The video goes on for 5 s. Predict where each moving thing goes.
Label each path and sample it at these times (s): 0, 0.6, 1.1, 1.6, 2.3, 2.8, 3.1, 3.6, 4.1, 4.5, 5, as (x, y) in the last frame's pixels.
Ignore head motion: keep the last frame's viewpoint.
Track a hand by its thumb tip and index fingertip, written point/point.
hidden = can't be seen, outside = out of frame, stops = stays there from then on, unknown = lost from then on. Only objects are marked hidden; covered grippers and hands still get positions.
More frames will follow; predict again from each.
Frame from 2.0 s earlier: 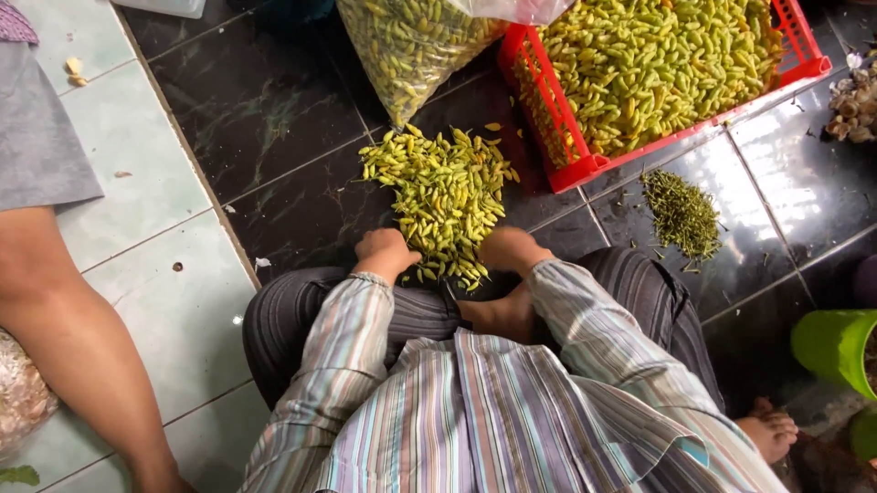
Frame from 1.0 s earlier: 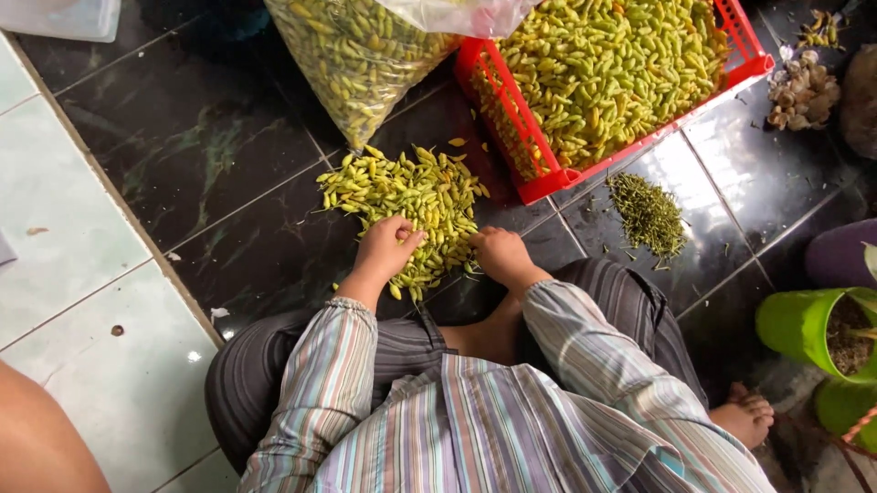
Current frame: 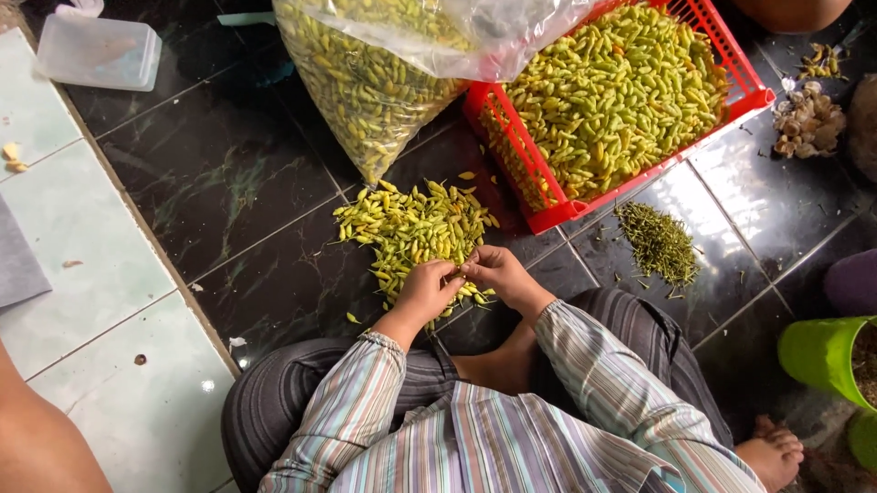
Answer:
left hand: (460, 282)/(456, 283) (451, 269)/(457, 274) (464, 276)/(462, 285) (460, 280)/(458, 280) (450, 272)/(451, 273) (445, 261)/(447, 268) (447, 261)/(448, 270) (464, 277)/(457, 270) (462, 280)/(458, 279) (448, 270)/(450, 272) (448, 257)/(449, 266)
right hand: (460, 268)/(470, 272) (497, 279)/(499, 280) (475, 289)/(473, 277) (468, 278)/(468, 276) (496, 267)/(497, 261) (485, 261)/(484, 254) (487, 272)/(495, 256) (466, 266)/(471, 268) (462, 267)/(470, 273) (507, 258)/(503, 248) (484, 260)/(489, 248)

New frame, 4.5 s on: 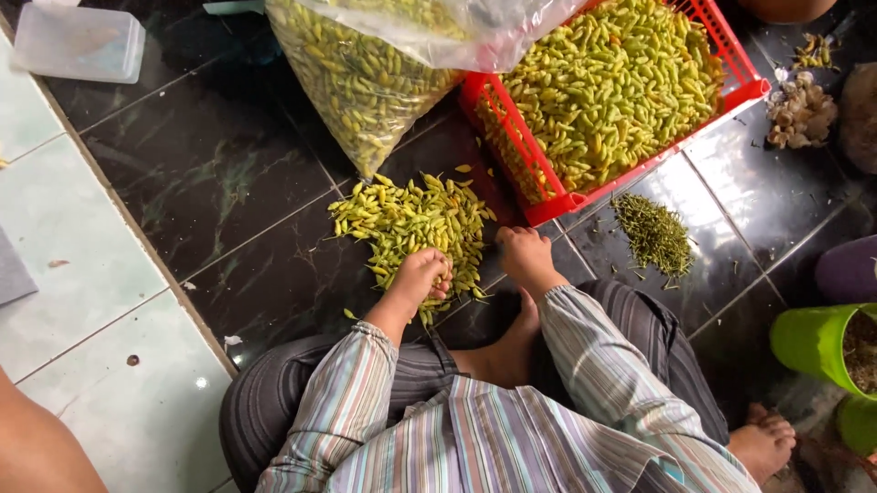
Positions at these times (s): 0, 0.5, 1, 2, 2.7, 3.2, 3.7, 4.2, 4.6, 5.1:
handful of green chili peppers: (440, 281) (438, 276) (448, 285) (431, 270) (450, 281) (448, 281) (444, 280) (426, 267) (428, 262) (427, 269)
left hand: (446, 268)/(448, 269) (446, 254)/(447, 263) (455, 263)/(454, 269) (431, 248)/(435, 254) (457, 258)/(460, 257) (462, 287)/(459, 284) (454, 283)/(453, 285) (424, 245)/(436, 253) (411, 239)/(432, 249) (428, 242)/(432, 249)
right hand: (505, 254)/(501, 244) (482, 256)/(487, 244) (463, 267)/(463, 263) (493, 238)/(496, 230) (471, 264)/(474, 256) (462, 270)/(466, 279) (484, 267)/(490, 264) (493, 222)/(499, 214) (470, 237)/(473, 228) (473, 255)/(478, 247)

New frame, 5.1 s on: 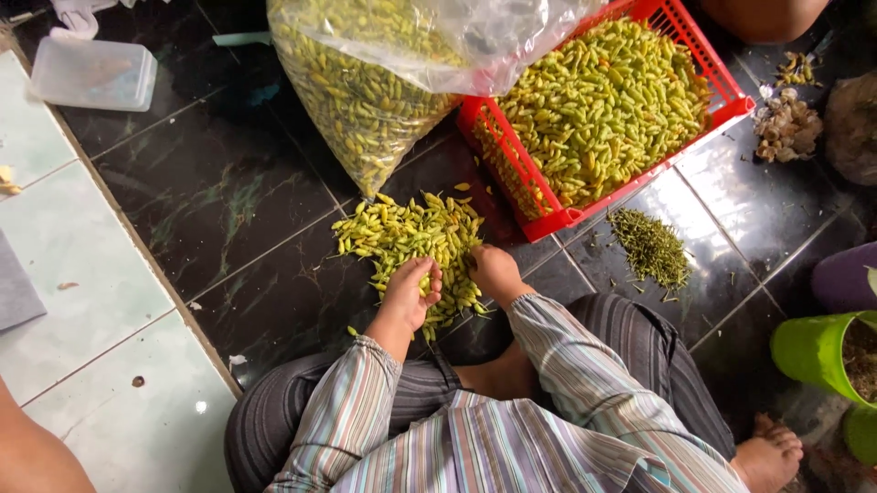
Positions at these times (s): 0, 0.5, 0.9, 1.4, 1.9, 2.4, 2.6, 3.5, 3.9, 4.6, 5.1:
handful of green chili peppers: (426, 283) (438, 290) (443, 297) (441, 294) (434, 283) (433, 286) (438, 285) (435, 292) (445, 293) (428, 280) (429, 284)
left hand: (427, 257)/(431, 264) (444, 263)/(449, 268) (453, 270)/(452, 275) (448, 269)/(447, 273) (450, 271)/(447, 272) (438, 258)/(443, 263) (445, 259)/(448, 263) (444, 265)/(448, 268) (456, 272)/(453, 271) (431, 258)/(435, 265) (433, 261)/(434, 265)
right hand: (472, 270)/(477, 262) (472, 277)/(473, 268) (452, 292)/(456, 283) (456, 275)/(458, 277) (463, 273)/(471, 273) (478, 255)/(483, 248) (471, 257)/(479, 251) (471, 258)/(478, 256) (455, 264)/(462, 270) (466, 268)/(476, 261) (462, 252)/(461, 251)

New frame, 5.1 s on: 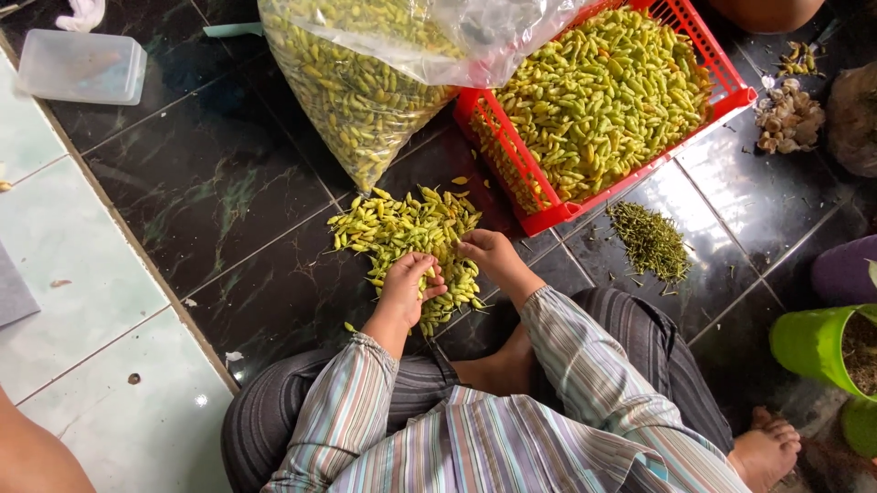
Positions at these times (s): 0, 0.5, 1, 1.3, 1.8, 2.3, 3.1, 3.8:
right hand: (459, 247)/(458, 246) (454, 247)/(453, 249) (453, 252)/(450, 254) (455, 256)/(460, 269) (475, 258)/(481, 255) (461, 278)/(475, 267) (453, 264)/(457, 269) (485, 268)/(485, 259)

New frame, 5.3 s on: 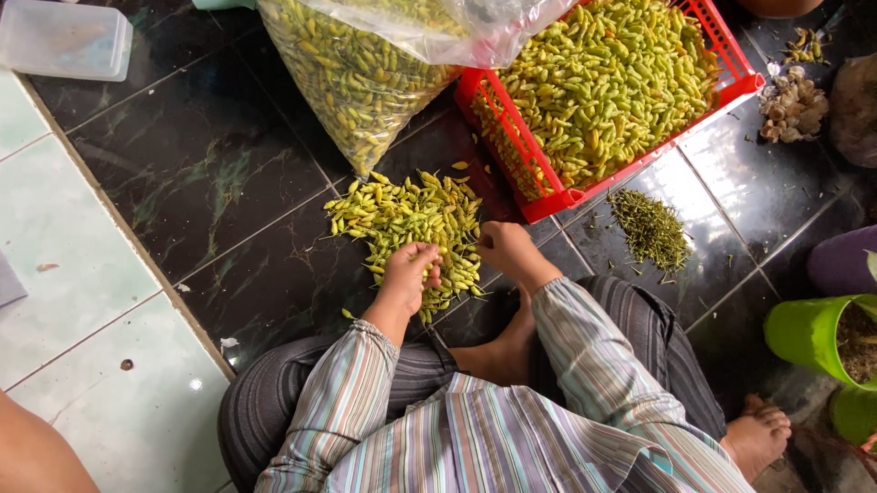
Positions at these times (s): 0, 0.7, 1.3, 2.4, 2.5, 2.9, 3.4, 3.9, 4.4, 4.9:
handful of green chili peppers: (429, 271) (425, 267) (436, 279) (432, 273) (432, 269) (430, 268) (435, 274) (434, 276) (428, 271) (504, 172)
left hand: (436, 246)/(435, 250) (429, 248)/(425, 245) (451, 257)/(447, 255) (445, 260)/(442, 253) (443, 258)/(444, 248) (444, 256)/(442, 247) (456, 265)/(452, 260) (456, 263)/(451, 261) (446, 257)/(441, 256) (512, 153)/(505, 155)
right hand: (477, 253)/(482, 247) (469, 253)/(474, 252) (453, 252)/(452, 245) (489, 250)/(489, 247) (478, 248)/(479, 245) (478, 251)/(478, 243) (455, 255)/(458, 250) (454, 243)/(461, 245) (492, 259)/(503, 247) (473, 263)/(481, 249)

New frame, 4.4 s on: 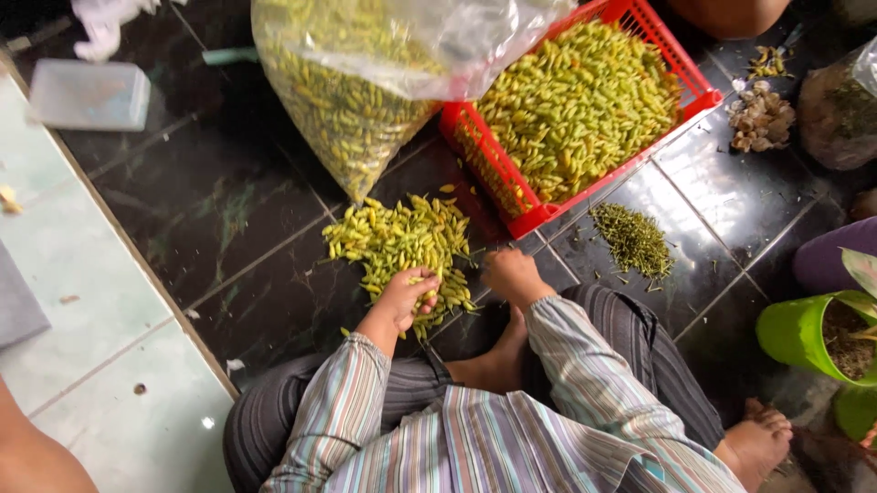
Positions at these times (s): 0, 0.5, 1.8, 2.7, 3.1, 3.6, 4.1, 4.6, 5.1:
handful of green chili peppers: (423, 293) (489, 195) hidden hidden hidden hidden hidden hidden hidden
handful of green chili peppers: hidden hidden hidden (437, 264) (426, 276) (412, 276) (434, 271) (423, 276) (412, 267)
left hand: (439, 278)/(435, 278) (494, 177)/(489, 179) (385, 220)/(390, 224) (445, 273)/(444, 275) (437, 272)/(435, 281) (414, 256)/(423, 265) (438, 276)/(440, 270) (426, 267)/(433, 270) (428, 266)/(429, 265)
right hand: (486, 278)/(496, 267) (467, 283)/(474, 270) (472, 249)/(479, 243) (438, 261)/(444, 263) (462, 259)/(467, 258) (468, 260)/(472, 252) (449, 280)/(450, 277) (472, 266)/(472, 251) (468, 266)/(468, 261)

